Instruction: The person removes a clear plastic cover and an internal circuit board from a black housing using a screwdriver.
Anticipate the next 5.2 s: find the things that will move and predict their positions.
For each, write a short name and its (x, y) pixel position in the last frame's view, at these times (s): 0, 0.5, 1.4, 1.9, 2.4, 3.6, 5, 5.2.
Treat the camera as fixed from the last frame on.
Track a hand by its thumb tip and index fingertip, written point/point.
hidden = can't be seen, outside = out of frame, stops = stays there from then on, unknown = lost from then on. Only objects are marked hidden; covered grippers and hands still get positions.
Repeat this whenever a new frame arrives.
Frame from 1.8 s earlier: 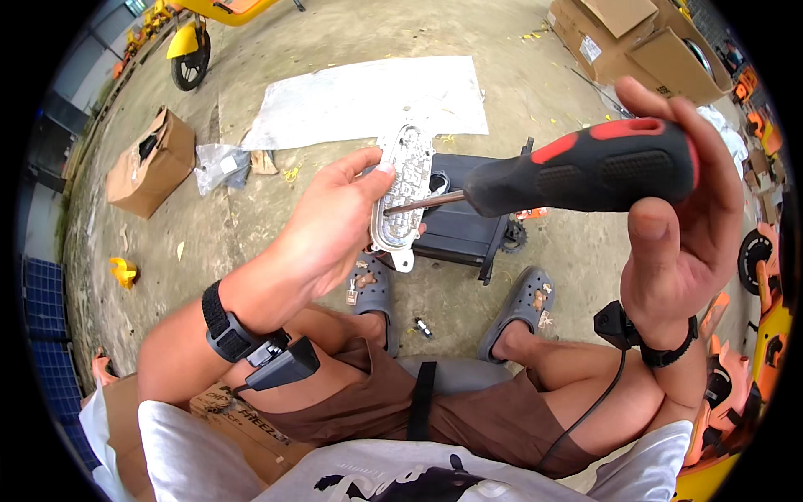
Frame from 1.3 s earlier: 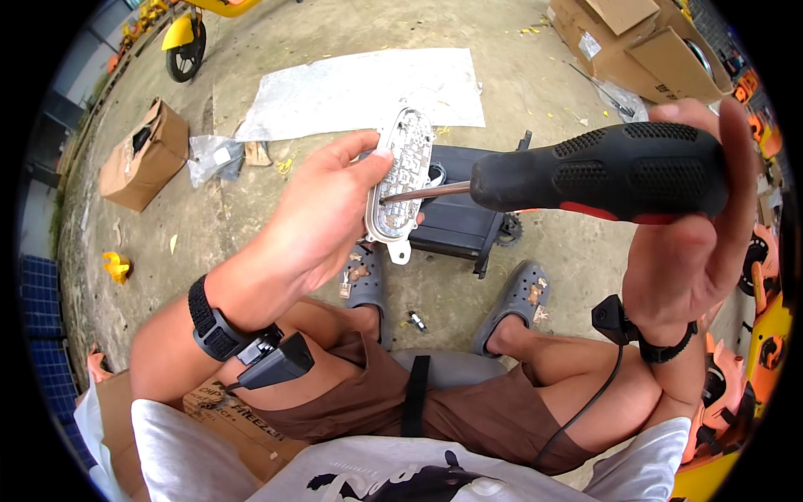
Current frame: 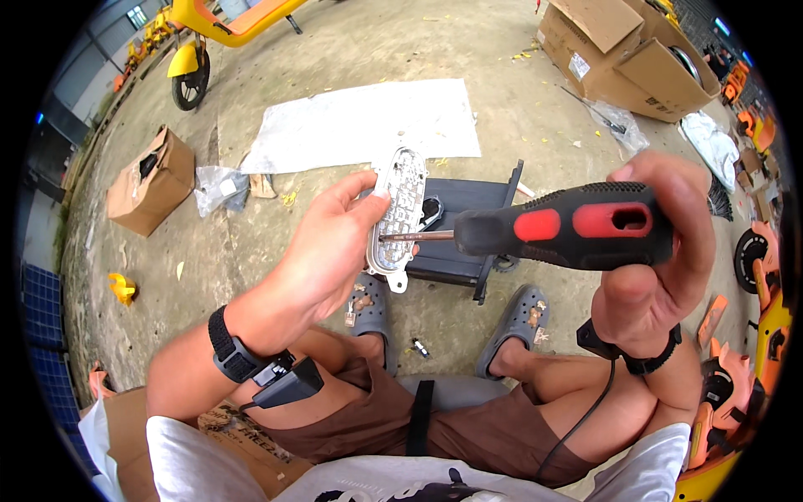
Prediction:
black and red screwdriver: (552, 228) (551, 237) (553, 236) (573, 208) (584, 151) (587, 37) (579, 25) (578, 28)
white oval LED light assembly: (398, 213) (399, 211) (397, 213) (399, 213) (406, 204) (535, 198) (594, 317) (591, 312)
left hand: (390, 186)/(409, 184) (387, 186)/(406, 184) (387, 190)/(406, 187) (383, 195)/(408, 192) (398, 201)/(420, 180) (547, 212)/(551, 197) (607, 289)/(613, 279) (607, 281)/(609, 276)
right hand: (644, 303)/(690, 133) (630, 333)/(647, 159) (607, 324)/(635, 168) (586, 246)/(613, 146) (573, 175)/(609, 73) (600, 39)/(585, 28) (600, 32)/(584, 20) (598, 32)/(582, 21)

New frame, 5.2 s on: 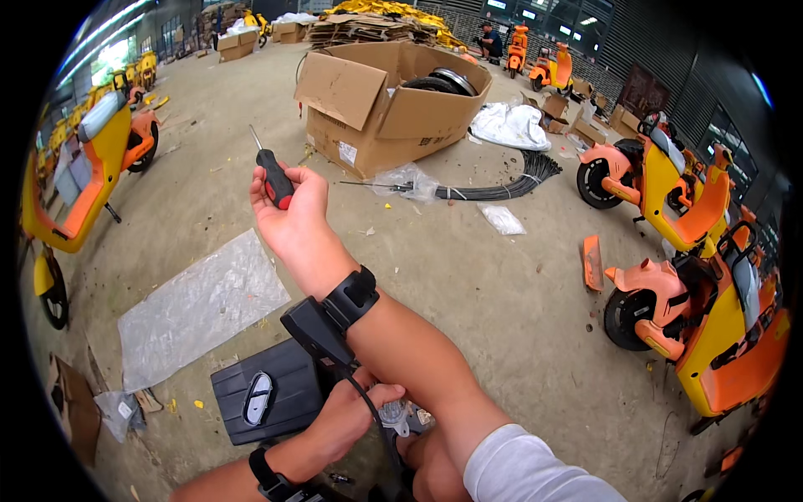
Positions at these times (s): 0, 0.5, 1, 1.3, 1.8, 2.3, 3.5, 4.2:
black and red screwdriver: (272, 176) (264, 179) (271, 176) (272, 176) (263, 179) (255, 174) (276, 177) (286, 158)
white oval LED light assembly: (400, 415) (403, 419) (402, 409) (401, 412) (402, 412) (404, 421) (406, 418) (357, 380)
left hand: (395, 388)/(403, 375) (406, 396)/(412, 380) (408, 376)/(416, 374) (412, 384)/(418, 370) (411, 402)/(418, 378) (414, 406)/(420, 389) (417, 404)/(429, 388) (352, 408)/(369, 357)
right hand: (287, 170)/(277, 161) (279, 174)/(268, 167) (289, 171)/(273, 166) (287, 169)/(266, 166) (276, 172)/(262, 170) (271, 167)/(253, 167) (286, 154)/(268, 155) (296, 154)/(276, 159)

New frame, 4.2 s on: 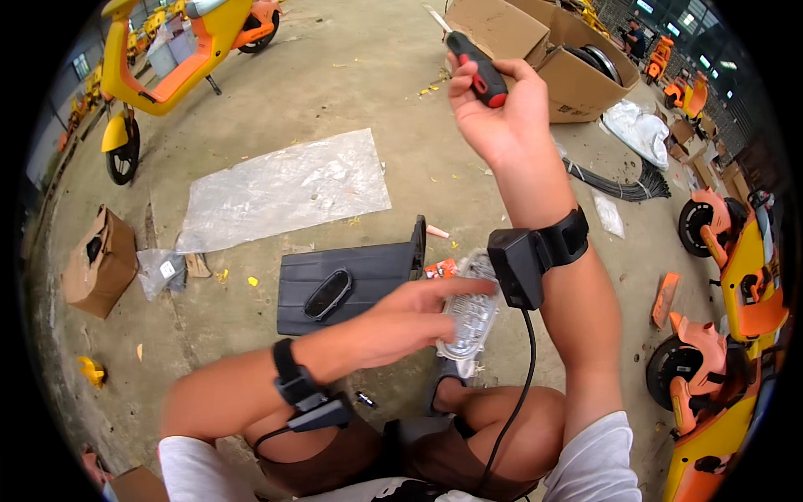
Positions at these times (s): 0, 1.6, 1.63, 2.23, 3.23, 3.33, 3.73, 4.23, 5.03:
black and red screwdriver: (473, 65) (382, 298) (382, 298) (383, 294) (422, 201) (413, 213) (401, 250) (405, 260) (407, 262)
white oval LED light assembly: (470, 310) (288, 234) (289, 235) (285, 244) (256, 235) (254, 232) (243, 226) (241, 231) (235, 231)
left hand: (456, 337)/(489, 291) (251, 251)/(277, 179) (251, 251)/(277, 180) (234, 252)/(260, 185) (236, 239)/(223, 215) (232, 236)/(217, 207) (217, 235)/(200, 203) (218, 235)/(201, 204) (238, 238)/(205, 206)
right hand: (490, 65)/(458, 63) (369, 312)/(365, 289) (370, 314)/(366, 290) (371, 304)/(369, 281) (461, 224)/(465, 183) (455, 242)/(462, 193) (441, 286)/(450, 224) (443, 293)/(451, 237) (442, 295)/(448, 245)

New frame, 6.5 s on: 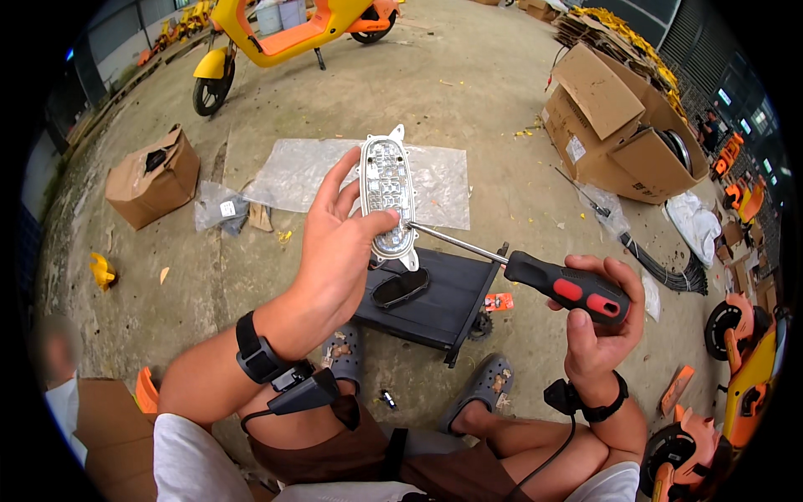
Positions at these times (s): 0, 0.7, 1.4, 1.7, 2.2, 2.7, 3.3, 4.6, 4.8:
black and red screwdriver: (550, 280) (544, 284) (541, 284) (545, 288) (545, 292) (542, 302) (539, 311) (544, 285) (542, 281)
white oval LED light assembly: (386, 197) (382, 197) (385, 197) (385, 194) (386, 196) (389, 200) (388, 202) (407, 217) (406, 219)
left hand: (392, 219)/(365, 154) (392, 217)/(358, 156) (399, 220)/(360, 161) (400, 219)/(358, 157) (402, 227)/(360, 156) (403, 232)/(361, 159) (404, 235)/(359, 159) (412, 229)/(398, 189) (412, 228)/(399, 194)
right hand: (573, 317)/(611, 250) (561, 320)/(600, 259) (554, 321)/(591, 266) (561, 326)/(601, 269) (557, 331)/(600, 273) (550, 342)/(599, 292) (543, 352)/(592, 306) (586, 321)/(640, 238) (600, 315)/(645, 228)

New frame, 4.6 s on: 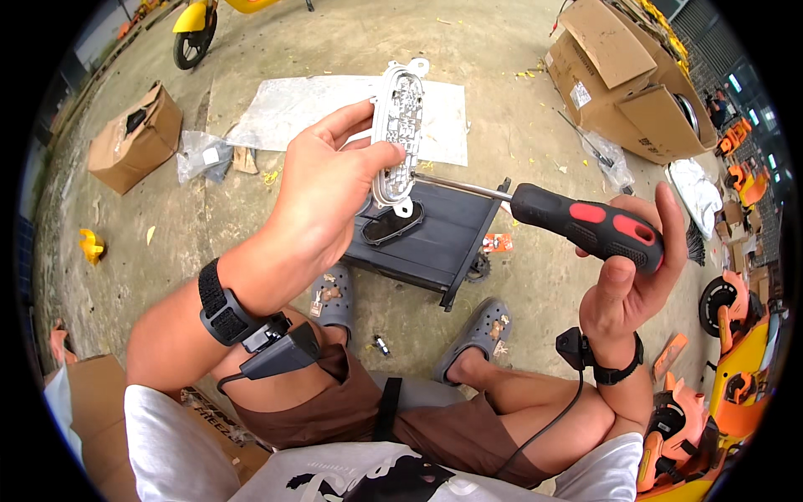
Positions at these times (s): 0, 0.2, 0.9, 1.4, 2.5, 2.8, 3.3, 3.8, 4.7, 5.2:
black and red screwdriver: (565, 217) (562, 212) (568, 199) (565, 201) (573, 196) (567, 198) (568, 201) (569, 203) (580, 203) (576, 210)
white oval LED light assembly: (399, 136) (398, 138) (395, 140) (393, 141) (394, 149) (394, 151) (396, 153) (398, 155) (403, 157) (404, 159)
left hand: (405, 147)/(389, 106) (406, 146)/(390, 112) (399, 147)/(390, 115) (397, 147)/(390, 115) (394, 154)/(390, 127) (395, 154)/(392, 129) (397, 155)/(395, 130) (398, 158)/(395, 132) (401, 159)/(404, 132) (407, 162)/(412, 135)
right hand: (614, 265)/(673, 177) (632, 258)/(678, 167) (647, 257)/(674, 182) (644, 255)/(666, 196) (651, 243)/(669, 199) (651, 240)/(657, 197) (654, 262)/(666, 202) (640, 258)/(673, 206) (660, 257)/(698, 213) (652, 262)/(699, 205)

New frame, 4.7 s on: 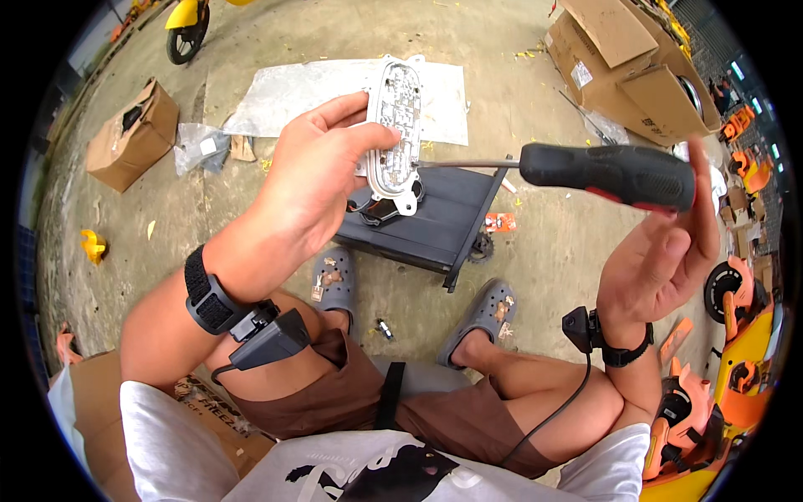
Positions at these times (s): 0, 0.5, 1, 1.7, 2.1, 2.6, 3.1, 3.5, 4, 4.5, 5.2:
black and red screwdriver: (583, 169) (579, 176) (590, 180) (588, 188) (593, 190) (588, 196) (596, 196) (582, 208) (577, 215) (579, 222) (652, 167)
left hand: (393, 131)/(397, 105) (399, 133)/(404, 107) (399, 135)/(404, 108) (400, 136)/(408, 108) (404, 135)/(409, 106) (404, 138)/(411, 111) (404, 137)/(411, 106) (396, 140)/(403, 105) (398, 140)/(404, 104) (407, 145)/(410, 108) (403, 128)/(382, 94)
right hand: (672, 227)/(709, 181) (664, 232)/(710, 173) (672, 234)/(716, 173) (672, 261)/(719, 187) (675, 259)/(725, 188) (671, 253)/(722, 191) (672, 259)/(734, 196) (635, 283)/(713, 189) (598, 290)/(698, 197) (579, 303)/(690, 195) (696, 188)/(711, 116)

